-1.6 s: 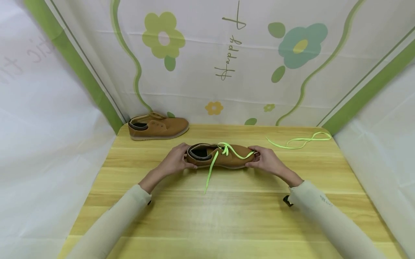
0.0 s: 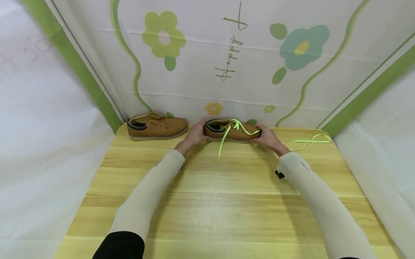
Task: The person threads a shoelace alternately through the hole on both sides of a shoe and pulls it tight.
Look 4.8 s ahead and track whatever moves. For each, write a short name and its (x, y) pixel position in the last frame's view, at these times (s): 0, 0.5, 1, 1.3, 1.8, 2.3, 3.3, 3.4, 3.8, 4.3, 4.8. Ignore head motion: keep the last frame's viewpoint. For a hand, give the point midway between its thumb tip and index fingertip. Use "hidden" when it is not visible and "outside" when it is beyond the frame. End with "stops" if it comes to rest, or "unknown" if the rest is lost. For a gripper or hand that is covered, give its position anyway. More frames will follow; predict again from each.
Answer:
brown leather shoe: (158, 128) (158, 128) (158, 128) (158, 128) (158, 128) (157, 127) (158, 134) (158, 133) (160, 134) (173, 137) (193, 150)
right hand: (254, 133) (243, 128) (213, 131) (194, 135) (184, 133) (184, 127) (181, 131) (181, 132) (185, 132) (199, 137) (222, 150)

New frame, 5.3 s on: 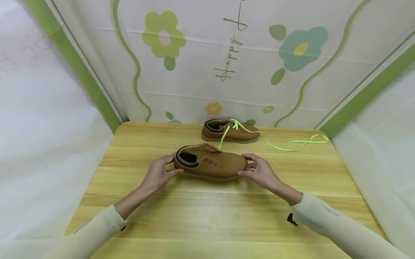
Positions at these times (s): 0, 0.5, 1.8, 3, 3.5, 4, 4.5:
brown leather shoe: (211, 163) (217, 173) (217, 177) stops
left hand: (182, 164) (188, 173) (187, 177) (214, 173) (219, 175) (223, 178) (222, 179)
right hand: (241, 165) (247, 173) (248, 176) (270, 144) (269, 144) (268, 147) (266, 149)

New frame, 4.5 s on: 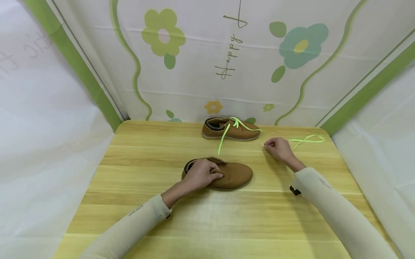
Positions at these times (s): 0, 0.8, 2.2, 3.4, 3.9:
neon green shoelace: (302, 140) (281, 158) (270, 168) stops
right hand: (266, 148) (247, 173) (227, 184) (223, 180) (225, 175)

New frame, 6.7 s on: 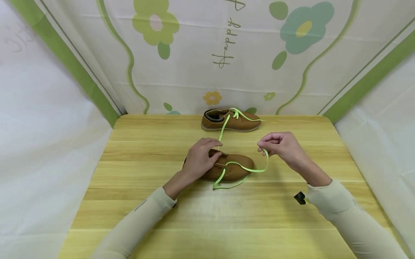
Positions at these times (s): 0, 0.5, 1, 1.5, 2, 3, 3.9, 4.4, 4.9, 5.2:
neon green shoelace: (232, 163) (232, 163) (231, 164) (228, 165) (225, 169) (228, 166) (227, 165) (226, 161) (225, 158) (225, 157)
right hand: (260, 145) (245, 156) (236, 161) (229, 160) (227, 158) (223, 155) (238, 140) (265, 130) (289, 128) (294, 130)

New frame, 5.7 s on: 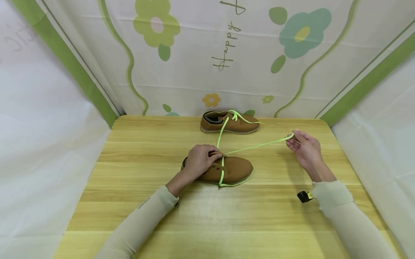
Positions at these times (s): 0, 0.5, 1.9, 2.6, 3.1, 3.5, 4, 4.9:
neon green shoelace: (224, 159) (224, 159) (223, 163) (222, 163) (223, 162) (222, 178) (221, 179) (222, 171)
left hand: (222, 156) (219, 154) (215, 168) (216, 168) (214, 171) stops
right hand: (295, 131) (276, 135) (231, 173) (222, 176) (221, 173) (219, 172) (218, 173) (224, 162)

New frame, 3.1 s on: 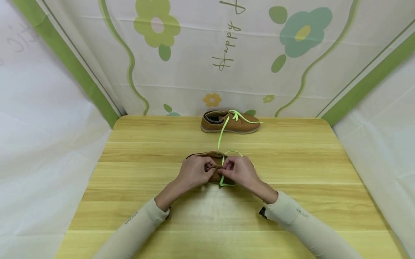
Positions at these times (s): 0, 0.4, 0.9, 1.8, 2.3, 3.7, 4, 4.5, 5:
neon green shoelace: (223, 162) (222, 178) (222, 178) (223, 171) (225, 167) stops
right hand: (221, 173) (219, 171) (218, 173) (225, 162) (246, 146) (280, 139) (280, 138) (259, 145) (226, 173)

